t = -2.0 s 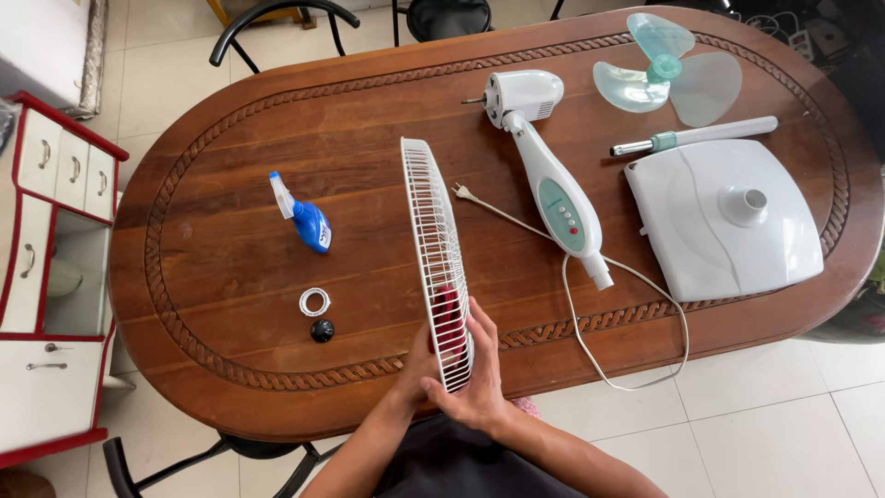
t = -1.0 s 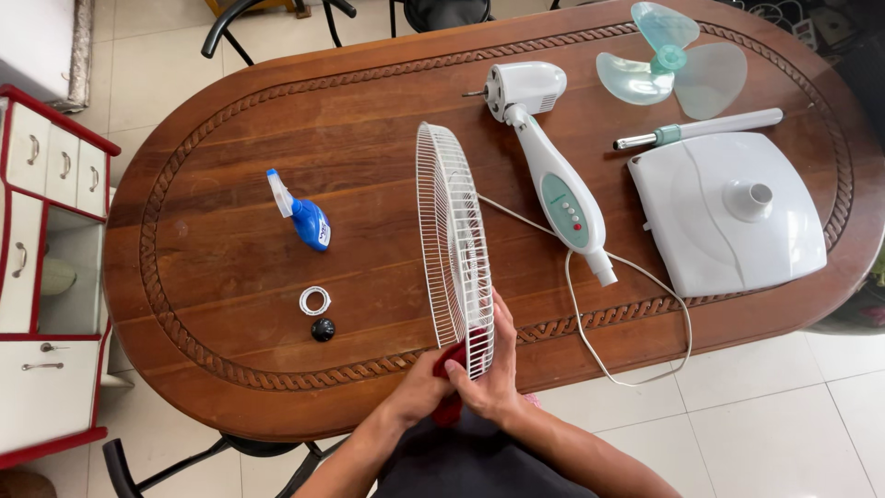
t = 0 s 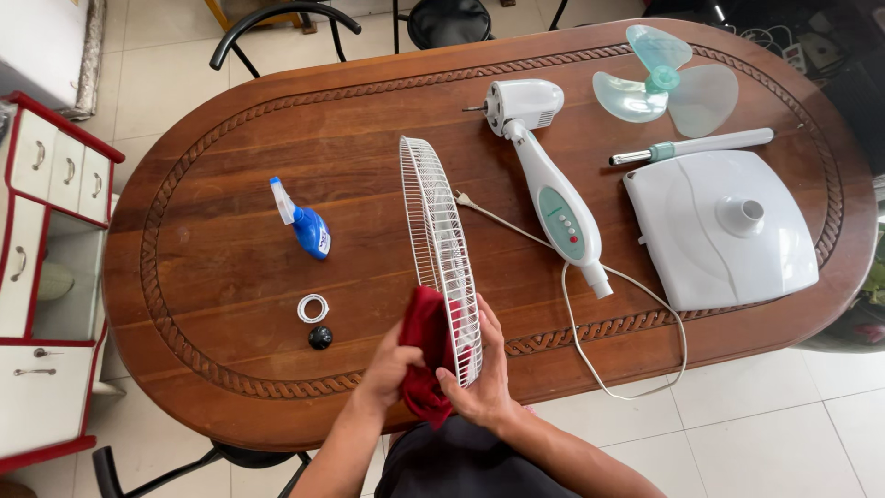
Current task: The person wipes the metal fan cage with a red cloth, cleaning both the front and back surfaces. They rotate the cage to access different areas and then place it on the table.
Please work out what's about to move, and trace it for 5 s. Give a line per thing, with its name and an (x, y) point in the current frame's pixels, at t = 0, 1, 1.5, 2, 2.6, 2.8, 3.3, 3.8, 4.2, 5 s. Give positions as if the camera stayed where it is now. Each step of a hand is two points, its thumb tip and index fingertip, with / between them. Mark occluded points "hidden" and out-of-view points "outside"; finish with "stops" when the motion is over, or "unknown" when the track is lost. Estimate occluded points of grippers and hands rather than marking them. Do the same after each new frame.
white wire fan cage: (442, 259) (476, 257) (487, 268) (559, 261) (542, 278) (555, 268) (528, 300) (552, 274) (550, 284) (514, 319)
red cloth: (429, 353) (453, 398) (497, 376) (528, 377) (586, 339) (572, 366) (520, 329) (563, 354) (548, 358) (503, 351)
left hand: (422, 360)/(437, 306) (448, 408)/(479, 373) (493, 410)/(493, 363) (545, 384)/(540, 349) (590, 354)/(587, 312) (585, 366)/(585, 334) (524, 322)/(509, 287) (565, 368)/(564, 308) (547, 369)/(544, 309) (504, 337)/(492, 310)
right hand: (440, 368)/(479, 312) (480, 338)/(529, 299) (553, 316)/(585, 277) (653, 298)/(686, 244) (603, 344)/(629, 302) (597, 347)/(629, 311) (584, 389)/(604, 340) (576, 386)/(619, 311) (575, 405)/(615, 335) (570, 421)/(587, 382)

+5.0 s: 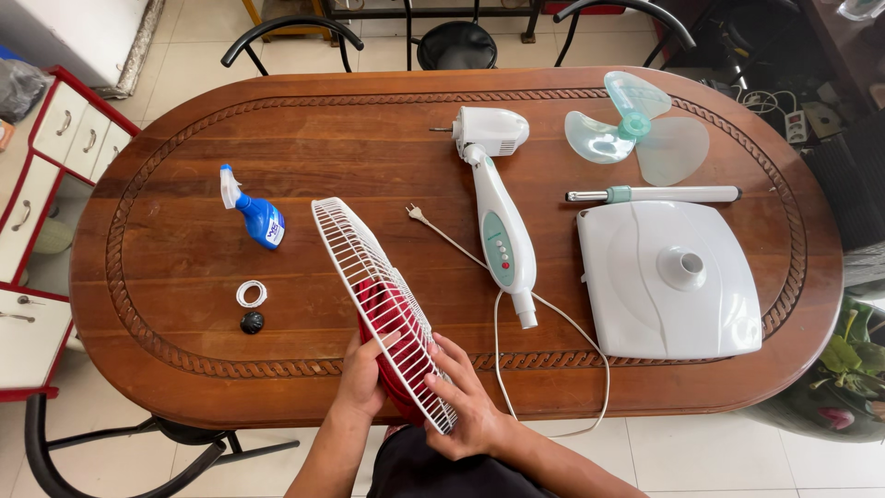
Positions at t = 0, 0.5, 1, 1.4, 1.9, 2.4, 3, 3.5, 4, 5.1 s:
white wire fan cage: (387, 311) (396, 296) (419, 281) (418, 292) (421, 285) (420, 290) (393, 276) (358, 259) stops
red cloth: (393, 346) (396, 361) (381, 354) (425, 355) (433, 352) (437, 350) (395, 347) (349, 319) (354, 310) (350, 292)
left hand: (393, 332)/(394, 306) (393, 361)/(400, 307) (374, 356)/(376, 313) (438, 362)/(435, 328) (448, 373)/(448, 335) (447, 374)/(446, 337) (412, 351)/(410, 306) (356, 345)/(372, 301) (364, 315)/(380, 299) (360, 290)/(373, 262)
right hand: (431, 420)/(428, 377) (431, 399)/(428, 357) (446, 388)/(449, 344) (436, 402)/(447, 360) (420, 401)/(444, 351) (414, 400)/(445, 345) (379, 385)/(384, 332) (313, 363)/(328, 306) (312, 363)/(308, 313) (381, 375)/(375, 319)

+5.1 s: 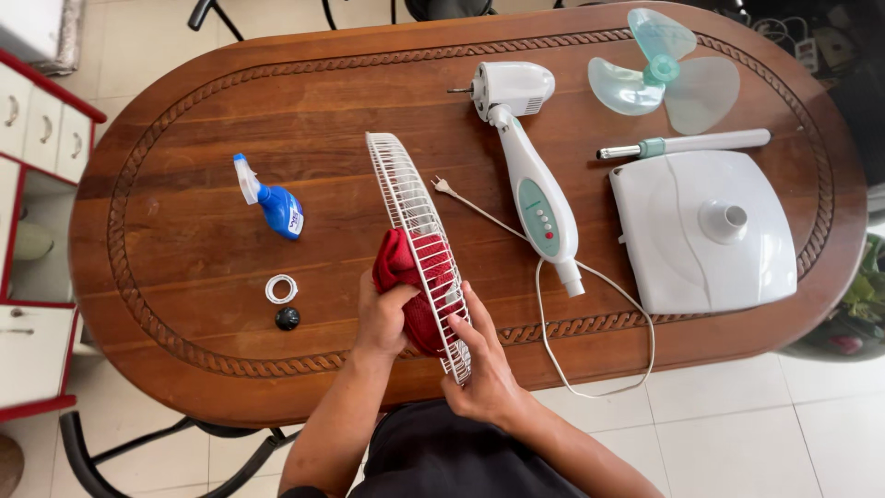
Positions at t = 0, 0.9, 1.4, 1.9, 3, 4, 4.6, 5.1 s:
white wire fan cage: (420, 256) (444, 258) (435, 276) (423, 254) (424, 260) (436, 269) (446, 278) (441, 285)
red cloth: (413, 288) (444, 303) (406, 332) (381, 341) (388, 353) (381, 393) (361, 349) (386, 324)
left hand: (423, 285)/(432, 253) (402, 287)/(416, 240) (402, 303)/(382, 275) (368, 310)/(362, 295) (371, 327)/(360, 306) (389, 363)/(389, 353) (357, 332)/(350, 315) (401, 340)/(416, 300)
right hand: (452, 367)/(451, 317) (519, 343)/(507, 329) (506, 359)/(479, 335) (783, 491)/(796, 490) (747, 380)/(787, 323) (497, 319)/(501, 324) (504, 321)/(519, 310) (502, 322)/(530, 306)

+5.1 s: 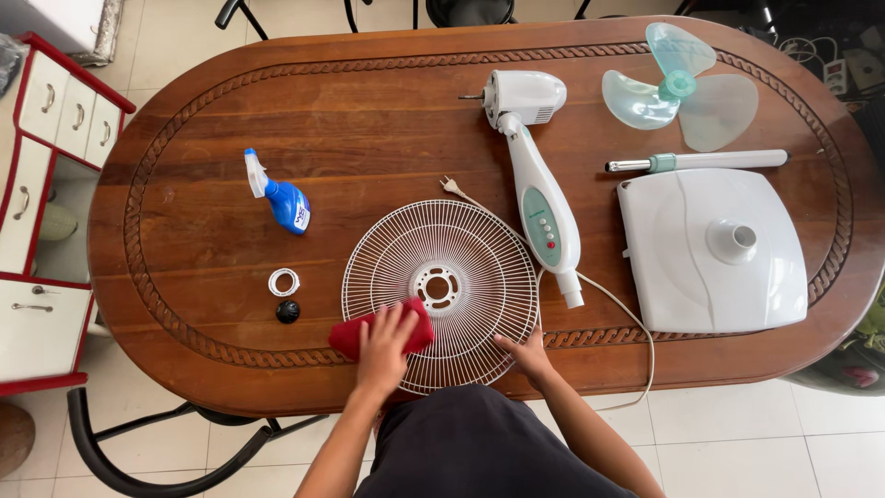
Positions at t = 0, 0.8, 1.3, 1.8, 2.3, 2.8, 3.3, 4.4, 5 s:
white wire fan cage: (440, 295) (439, 297) (436, 301) (436, 301) (436, 301) (436, 301) (436, 301) (433, 276) (427, 274)
red cloth: (382, 331) (375, 324) (444, 360) (438, 348) (436, 341) (405, 332) (382, 339) (358, 277) (362, 322)
left hand: (395, 347)/(413, 309) (363, 326)/(358, 308) (443, 352)/(445, 335) (426, 343)/(435, 326) (416, 326)/(413, 313) (403, 327)/(409, 319) (415, 361)/(393, 329) (355, 272)/(337, 265) (384, 328)/(364, 313)
right hand: (499, 336)/(528, 322) (506, 341)/(523, 325) (456, 369)/(457, 331) (471, 323)/(456, 311) (452, 344)/(443, 327) (449, 393)/(424, 354) (455, 336)/(456, 297) (448, 373)/(446, 296) (431, 348)/(435, 298)

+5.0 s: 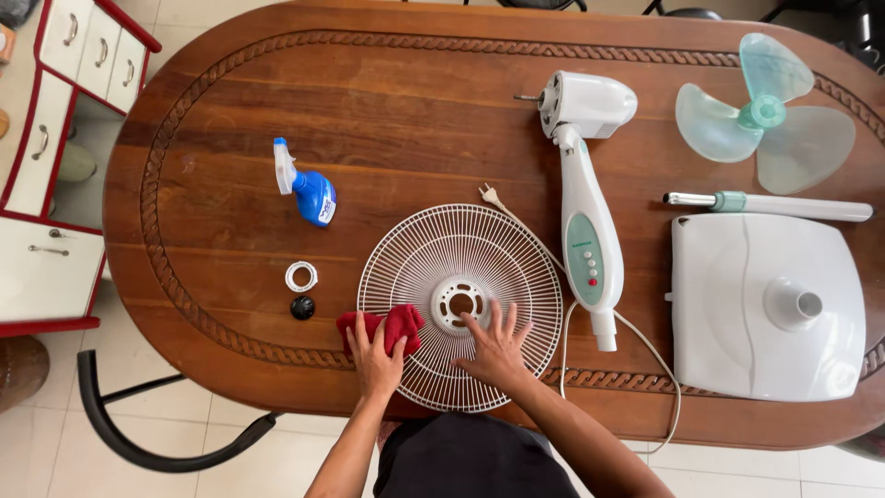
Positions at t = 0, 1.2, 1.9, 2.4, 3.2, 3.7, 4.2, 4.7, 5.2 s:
white wire fan cage: (459, 306) (463, 319) (501, 415) (462, 388) (465, 349) (463, 345) (449, 313) (453, 296) (452, 299)
red cloth: (382, 332) (361, 268) (399, 403) (499, 413) (497, 387) (440, 376) (453, 376) (431, 353) (423, 350)
left hand: (404, 341)/(384, 322) (362, 271)/(354, 255) (395, 427)/(405, 390) (484, 446)/(502, 376) (494, 405)/(487, 372) (448, 389)/(448, 364) (464, 422)/(465, 372) (445, 359)/(430, 333) (424, 379)/(438, 352)
right hand: (451, 372)/(460, 317) (459, 370)/(473, 346) (554, 385)/(645, 359) (520, 393)/(519, 368) (503, 385)/(520, 371) (491, 389)/(506, 387) (498, 390)/(500, 389) (496, 382)/(494, 376) (493, 393)/(469, 360)

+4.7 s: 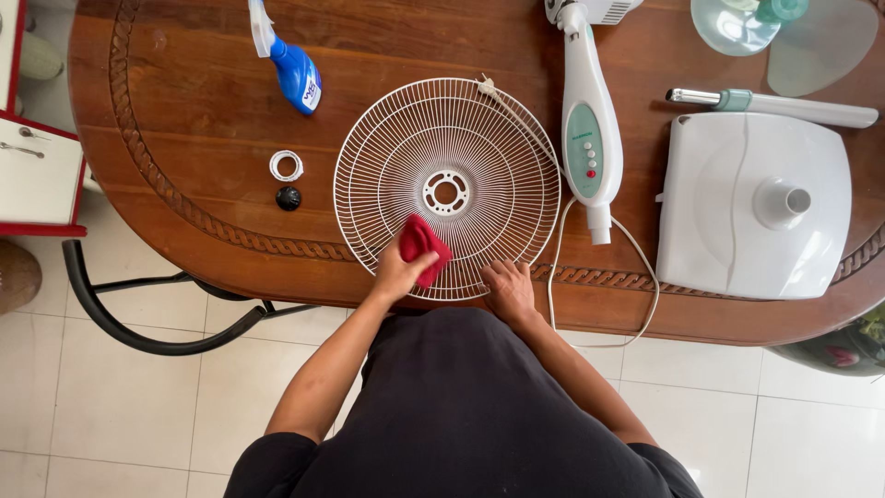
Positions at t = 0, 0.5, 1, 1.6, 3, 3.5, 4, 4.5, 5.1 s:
white wire fan cage: (447, 190) (447, 193) (447, 193) (447, 193) (447, 193) (447, 193) (447, 193) (447, 193) (460, 206)
red cloth: (423, 249) (415, 253) (437, 285) (395, 256) (313, 246) (325, 251) (324, 248) (331, 272) (330, 293)
left hand: (437, 254)/(422, 231) (415, 280)/(430, 255) (428, 303)/(429, 286) (396, 271)/(398, 257) (334, 254)/(330, 218) (346, 279)/(346, 231) (344, 275)/(344, 229) (338, 289)/(335, 244) (341, 287)/(345, 280)
right hand: (486, 284)/(484, 278) (482, 297)/(461, 265) (482, 295)/(462, 267) (466, 305)/(458, 265) (476, 304)/(462, 266) (469, 303)/(453, 276) (468, 301)/(449, 281) (503, 301)/(538, 282) (487, 290)/(501, 276)

